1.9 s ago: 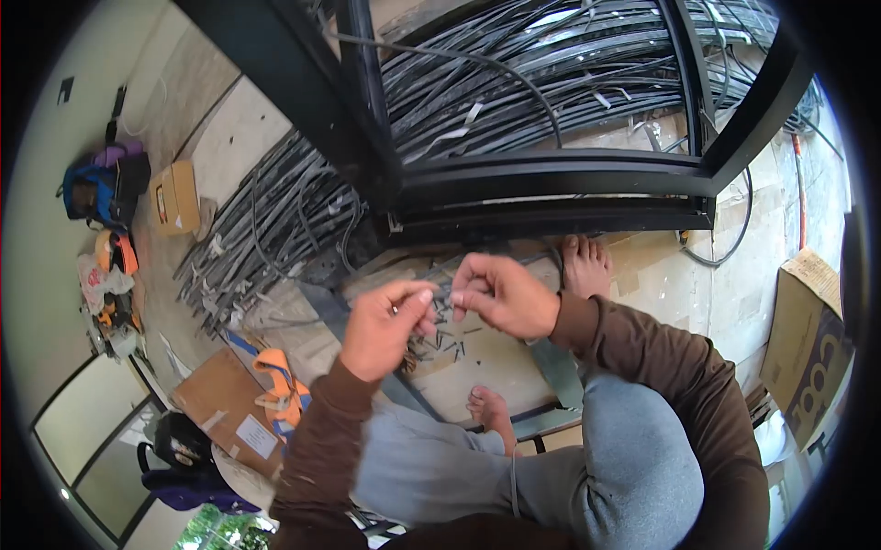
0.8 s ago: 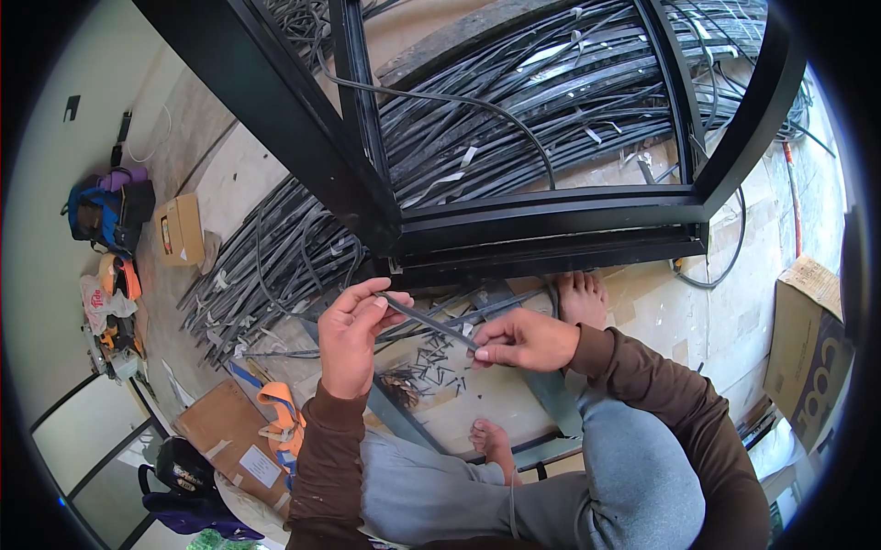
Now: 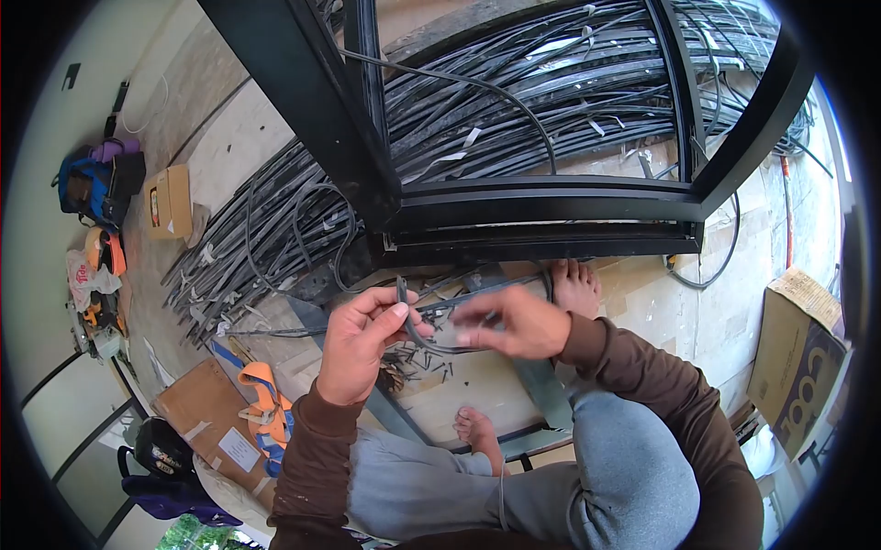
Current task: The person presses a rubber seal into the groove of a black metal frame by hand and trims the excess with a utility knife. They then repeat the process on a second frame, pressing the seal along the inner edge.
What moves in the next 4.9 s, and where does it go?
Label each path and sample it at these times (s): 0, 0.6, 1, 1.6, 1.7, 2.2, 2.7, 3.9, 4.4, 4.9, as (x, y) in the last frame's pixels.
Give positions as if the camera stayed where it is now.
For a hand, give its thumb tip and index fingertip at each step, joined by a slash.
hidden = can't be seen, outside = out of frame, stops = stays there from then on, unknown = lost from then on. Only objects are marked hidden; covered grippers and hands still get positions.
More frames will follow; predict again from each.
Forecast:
black rubber seal strip: (416, 334) (388, 341) (448, 342) (457, 331) (454, 330) (568, 314) (573, 289) (573, 287) stops
yellow and grey utility knife: (670, 261) (670, 261) (676, 266) (646, 319) (638, 319) (656, 333) (635, 326) (632, 319) stops
left hand: (396, 306)/(412, 297) (385, 314)/(395, 310) (456, 326)/(462, 322) (466, 310)/(467, 305) (462, 309)/(464, 304) (587, 316)/(590, 309) (642, 282)/(637, 279) stops
right hand: (465, 337)/(460, 318) (603, 293)/(603, 293) (662, 254)/(672, 256) (621, 324)/(630, 320) (582, 306)/(588, 299) (639, 341)/(650, 342) (627, 337)/(637, 332) (623, 327)/(635, 325) stops

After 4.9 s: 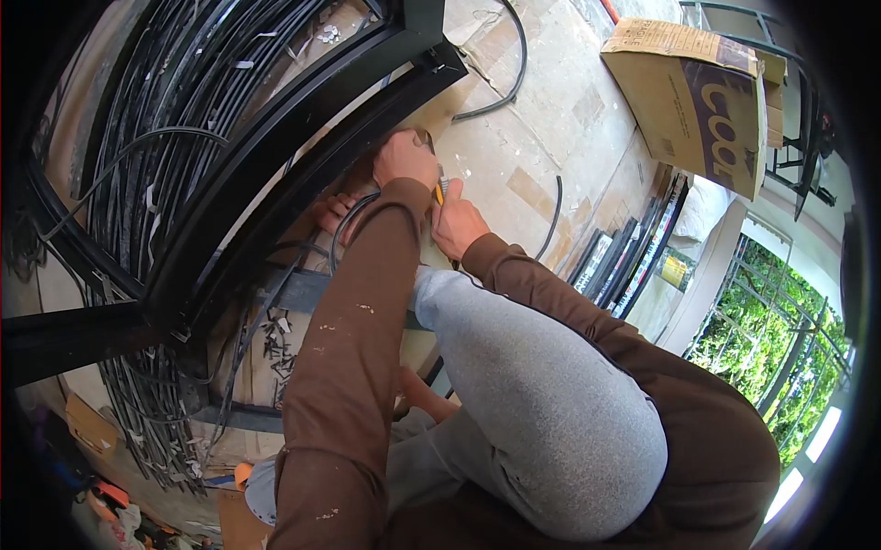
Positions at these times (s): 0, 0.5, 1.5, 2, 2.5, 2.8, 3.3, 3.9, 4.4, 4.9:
yellow and grey utility knife: (439, 190) (438, 191) (436, 212) (440, 196) (439, 198) (436, 192) (447, 210) (438, 197) stops
right hand: (435, 208)/(452, 198) (434, 210)/(449, 201) (433, 229)/(450, 217) (434, 213)/(451, 205) (432, 214)/(452, 206) (430, 210)/(447, 201) (438, 226)/(457, 217) (430, 215)/(448, 206) (430, 215)/(447, 206) (429, 208)/(446, 198)

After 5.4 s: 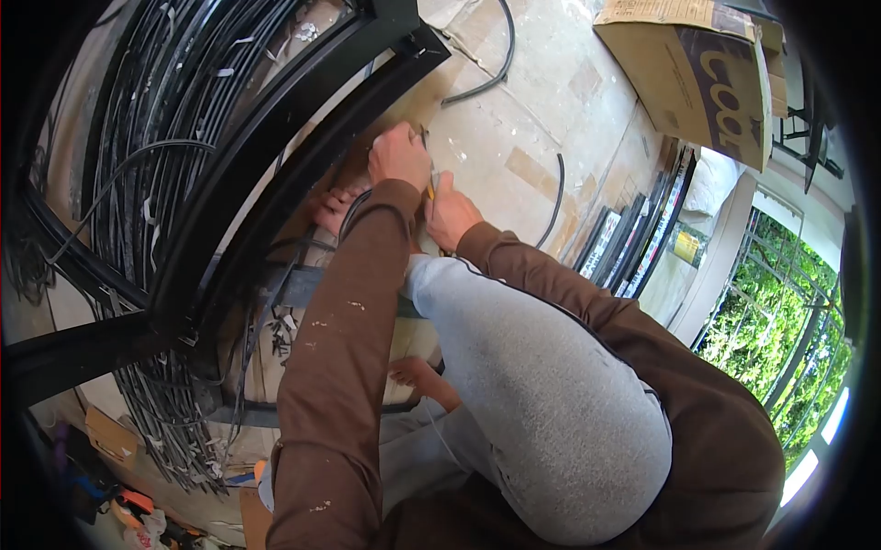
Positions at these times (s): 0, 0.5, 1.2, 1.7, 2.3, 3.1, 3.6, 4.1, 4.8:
black rubber seal strip: (354, 208) (353, 208) (416, 139) (418, 139) (410, 161) (417, 185) (396, 280) (371, 272) (390, 273)
yellow and grey utility knife: (431, 183) (431, 186) (430, 185) (430, 184) (460, 186) (453, 166) (469, 178) (489, 170) (415, 205)
left hand: (416, 136)/(411, 140) (418, 134)/(411, 137) (417, 135)/(410, 138) (417, 145)/(413, 150) (416, 159)/(414, 159) (416, 180)/(418, 191) (427, 207)/(427, 221) (370, 216)/(379, 216) (374, 198)/(382, 202)
right hand: (425, 198)/(441, 186) (427, 203)/(443, 192) (427, 205)/(443, 195) (428, 205)/(444, 195) (438, 192)/(452, 187) (430, 183)/(435, 188) (452, 188)/(456, 194) (472, 179)/(493, 162) (413, 214)/(411, 197)

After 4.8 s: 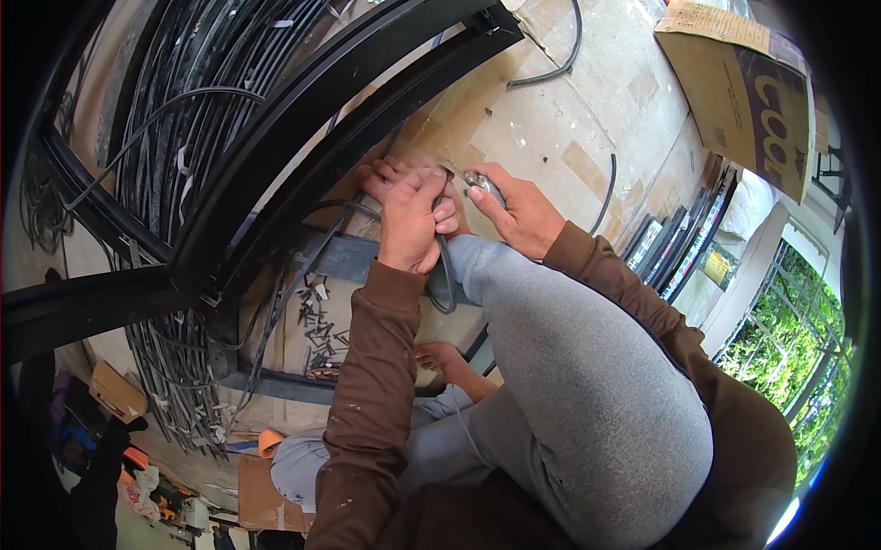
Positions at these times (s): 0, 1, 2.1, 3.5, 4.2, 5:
black rubber seal strip: (443, 250) (448, 251) (198, 392) (281, 347) (321, 297) (182, 412)
yellow and grey utility knife: (478, 183) (510, 175) hidden hidden (537, 159) (537, 159)
black hinged metal window frame: (279, 124) (279, 124) (279, 124) (254, 158) (228, 158) (230, 175)
left hand: (435, 170)/(443, 175) (439, 170)/(454, 185) (139, 350)/(156, 362) (190, 293)/(175, 281) (218, 272)/(205, 256) (161, 394)/(191, 411)
right hand: (476, 192)/(473, 174) (480, 192)/(481, 179) (500, 84)/(517, 78) outside outside (355, 112)/(346, 119)

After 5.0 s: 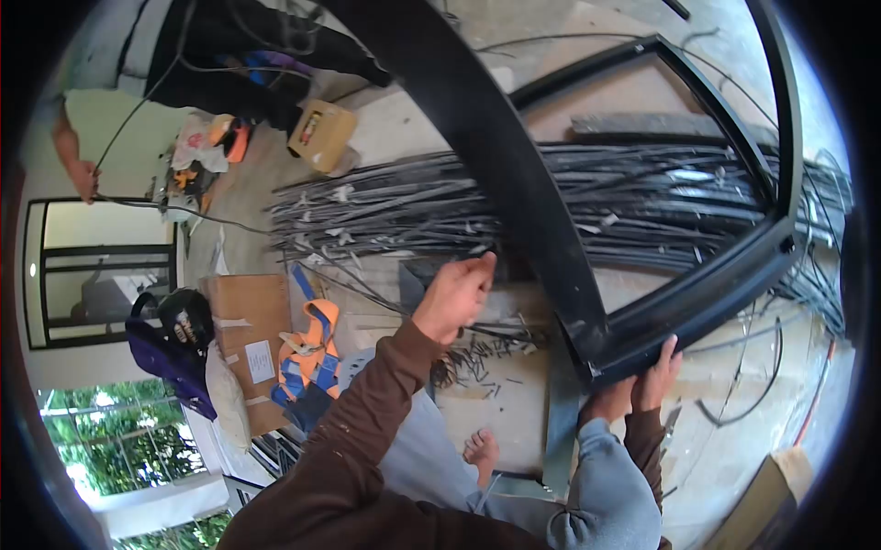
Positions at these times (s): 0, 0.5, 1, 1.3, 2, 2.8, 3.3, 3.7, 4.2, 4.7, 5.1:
black rubber seal strip: (485, 282) (506, 326) (531, 330) (545, 335) (539, 377) (532, 431) (376, 322) (225, 347) (182, 361) (460, 267) (492, 265)
black hinged metal window frame: (606, 261) (626, 231) (648, 192) (685, 201) (594, 162) (594, 162) (594, 162) (594, 162) (594, 162) (594, 162) (591, 181)
left hand: (496, 261)/(489, 291) (494, 308)/(485, 333) (508, 335)/(491, 351) (523, 338)/(505, 355) (617, 358)/(608, 381) (545, 351)/(541, 371) (428, 354)/(420, 359) (232, 421)/(228, 421) (314, 376)/(313, 386) (455, 270)/(465, 302) (509, 268)/(513, 283)
right hand: (676, 340)/(665, 332) (702, 335)/(693, 330) (706, 331)/(700, 326) (704, 332)/(700, 330) (592, 436)/(588, 396) (598, 418)/(602, 446) (535, 422)/(521, 400) (548, 440)/(532, 407) (528, 435)/(508, 388) (627, 375)/(646, 341) (619, 346)/(652, 291)

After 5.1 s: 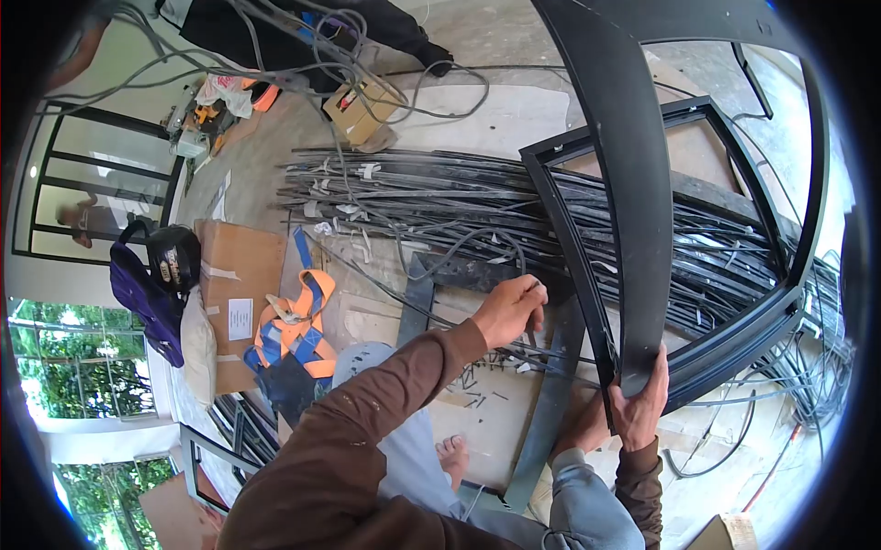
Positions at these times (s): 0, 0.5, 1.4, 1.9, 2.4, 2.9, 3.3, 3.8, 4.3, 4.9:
black rubber seal strip: (524, 282) (533, 299) (529, 325) (573, 317) (602, 316) (590, 326) (593, 339) (605, 364) stops
black hinged metal window frame: (654, 234) (719, 263) (750, 286) (744, 299) stops
left hand: (541, 290)/(540, 304) (549, 294)/(550, 304) (543, 323)/(544, 326) (576, 301)/(581, 301) (575, 315)/(580, 308) (579, 347)/(584, 336) (579, 365)/(585, 357) stops
right hand: (621, 385)/(664, 341) (682, 440)/(714, 399) (680, 444)/(707, 436) (587, 340)/(584, 334) (603, 330)/(599, 325) (592, 338)/(591, 333) (594, 343)/(595, 342) (634, 366)/(623, 363) (636, 374)/(629, 370) (635, 379)/(632, 368)

